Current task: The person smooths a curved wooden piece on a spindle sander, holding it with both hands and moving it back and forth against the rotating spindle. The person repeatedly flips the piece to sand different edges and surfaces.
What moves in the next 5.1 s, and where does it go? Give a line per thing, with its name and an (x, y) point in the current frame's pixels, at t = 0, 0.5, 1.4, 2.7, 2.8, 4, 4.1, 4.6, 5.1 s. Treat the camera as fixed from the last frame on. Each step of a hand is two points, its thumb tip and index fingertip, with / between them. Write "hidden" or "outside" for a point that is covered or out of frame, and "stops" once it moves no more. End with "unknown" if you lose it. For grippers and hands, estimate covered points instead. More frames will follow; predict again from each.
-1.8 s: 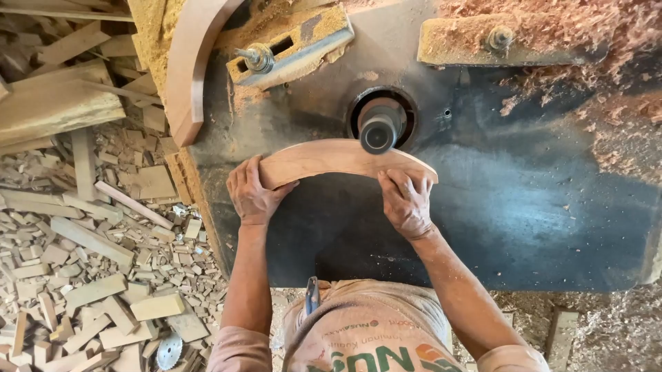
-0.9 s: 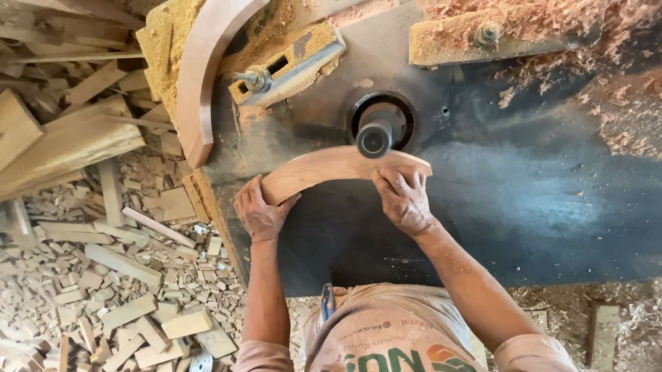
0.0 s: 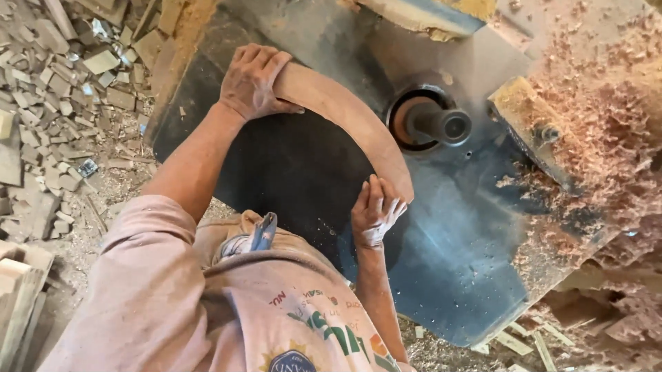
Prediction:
curved wooden piece: (345, 112) (356, 111) (365, 102) (362, 94) (361, 95) (360, 91) stops
left hand: (306, 110)/(289, 58) (317, 114)/(300, 61) (324, 104)/(304, 52) (320, 99)/(300, 46) (320, 98)/(300, 46) (311, 95)/(293, 44) stops
right hand: (370, 182)/(372, 178) (392, 173)/(394, 166) (401, 160)/(399, 156) (398, 153)/(397, 149) (398, 152)/(397, 148) (397, 144)/(398, 139) (396, 143)/(399, 139) (397, 141)/(399, 137) (396, 140)/(398, 133)

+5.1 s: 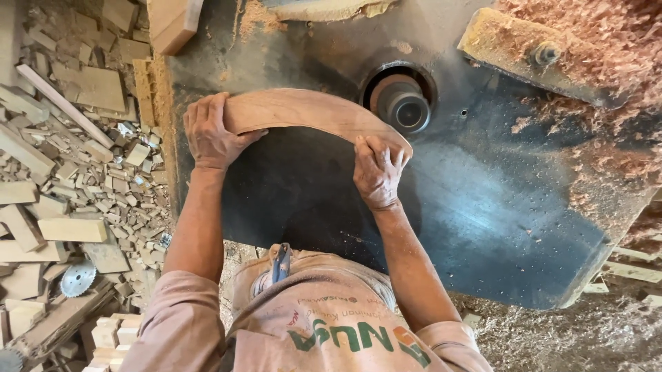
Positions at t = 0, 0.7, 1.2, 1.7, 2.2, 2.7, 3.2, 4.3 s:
curved wooden piece: (305, 109) (300, 106) (299, 106) (298, 105) (294, 106) (291, 105) (288, 106) (278, 107)
left hand: (267, 130)/(226, 97) (264, 132)/(223, 96) (262, 130)/(220, 96) (261, 133)/(218, 98) (257, 131)/(213, 100) (252, 132)/(210, 104) (249, 134)/(207, 107) (237, 140)/(198, 118)
right hand: (359, 143)/(357, 137) (354, 140)/(352, 133) (354, 138)/(350, 132) (354, 138)/(349, 131) (349, 134)/(344, 129) (345, 132)/(340, 127) (342, 131)/(336, 126) (330, 130)/(320, 126)

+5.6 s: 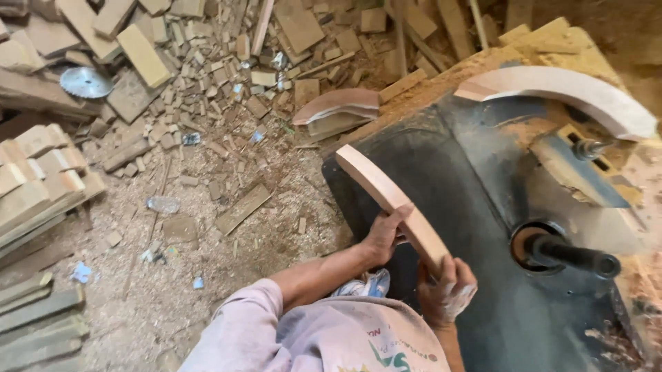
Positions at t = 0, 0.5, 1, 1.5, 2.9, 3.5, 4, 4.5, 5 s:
curved wooden piece: (395, 204) (481, 289) (480, 345) (497, 351) (500, 351) (509, 297) (461, 245) (448, 222) (451, 227)
left hand: (408, 207)/(404, 209) (444, 295)/(479, 267) (453, 341)/(496, 334) (460, 324)/(496, 315) (461, 312)/(483, 300) (449, 251)/(475, 223) (415, 202)/(433, 169) (421, 235)/(430, 205) (436, 229)/(448, 204)
right hand: (428, 259)/(448, 258) outside/(560, 341) outside outside outside (500, 349)/outside (434, 321)/(472, 329) (424, 305)/(460, 306) (431, 315)/(462, 314)

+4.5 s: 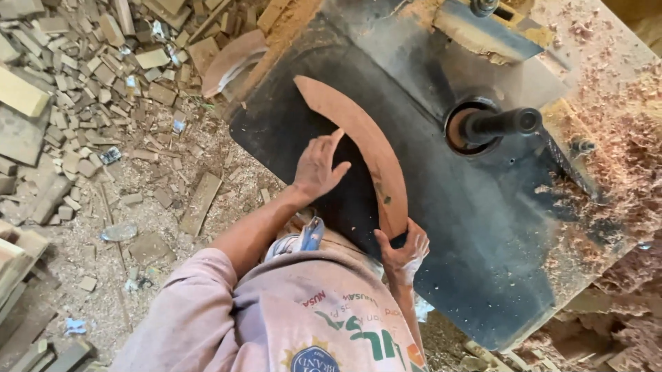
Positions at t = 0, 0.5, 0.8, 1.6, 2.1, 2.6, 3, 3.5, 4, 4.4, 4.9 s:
curved wooden piece: (370, 141) (375, 146) (378, 144) (340, 148) (339, 151) (341, 152) (339, 146) (333, 139) (331, 128) (331, 128) (413, 166)
left hand: (347, 165)/(342, 130) (359, 154)/(358, 122) (353, 133)/(384, 96) (313, 158)/(321, 124) (348, 236)/(345, 222) (364, 224)/(347, 195) (359, 198)/(333, 172) (351, 211)/(330, 180) (315, 144)/(303, 123) (308, 84)/(304, 64) (366, 176)/(356, 153)
right hand: (374, 232)/(408, 219) (383, 238)/(412, 226) (392, 234)/(419, 223) (388, 229)/(401, 216) (400, 232)/(402, 212) (389, 243)/(409, 208) (388, 239)/(407, 207) (359, 226)/(379, 190) (340, 200)/(361, 169) (342, 198)/(363, 168) (444, 218)/(409, 224)

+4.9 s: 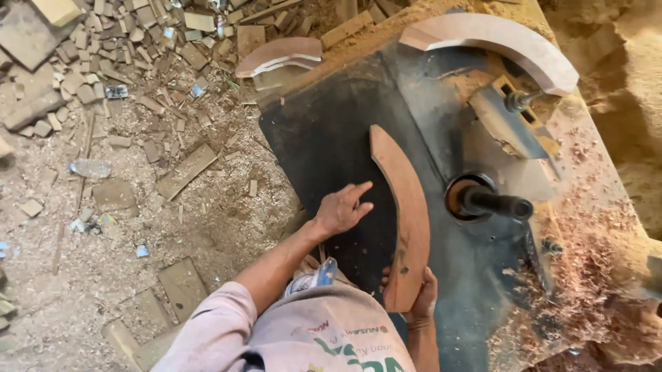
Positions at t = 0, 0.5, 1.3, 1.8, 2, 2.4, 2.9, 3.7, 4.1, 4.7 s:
curved wooden piece: (412, 212) (408, 220) (410, 218) (413, 217) (412, 218) (413, 224) (420, 220) (429, 186) (431, 179) (431, 174)
left hand: (371, 205)/(369, 182) (375, 241)/(376, 225) (367, 218)/(367, 205) (369, 195)/(370, 175) (379, 195)/(396, 164) (395, 189)/(420, 173) (392, 200)/(409, 170) (398, 180)/(396, 144) (399, 172)/(398, 138) (400, 168)/(398, 135)
right hand: (426, 267)/(392, 261) (423, 299)/(427, 294) (391, 303)/(406, 295) (388, 308)/(406, 300) (388, 307)/(406, 301) (395, 307)/(409, 300) (421, 300)/(439, 299) (459, 250)/(468, 249) (462, 240)/(471, 239) (466, 235)/(474, 234)

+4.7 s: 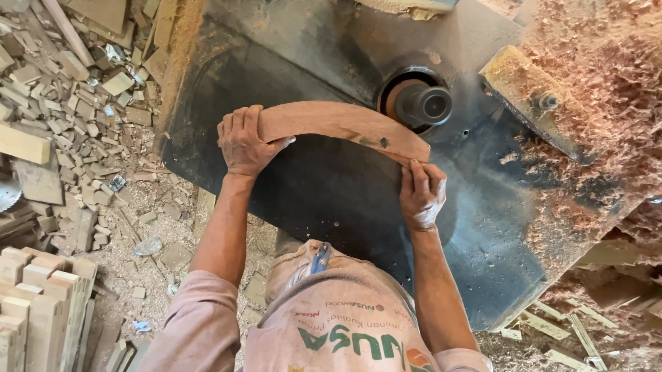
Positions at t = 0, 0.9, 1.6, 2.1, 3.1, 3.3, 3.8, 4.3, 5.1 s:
curved wooden piece: (335, 120) (332, 114) (328, 113) (326, 112) (322, 110) (320, 109) (304, 127) (284, 177) (248, 199)
left hand: (293, 140)/(261, 110) (286, 137)/(257, 105) (286, 134)/(253, 105) (282, 133)/(252, 104) (277, 131)/(247, 103) (277, 131)/(246, 103) (256, 150)/(216, 119) (243, 143)/(221, 134) (274, 247)/(262, 236)
right hand: (406, 167)/(413, 162) (402, 160)/(409, 155) (400, 158)/(407, 152) (398, 156)/(404, 150) (394, 153)/(400, 146) (392, 152)/(398, 145) (375, 169)/(403, 154) (361, 219)/(378, 214) (326, 248)/(326, 225)

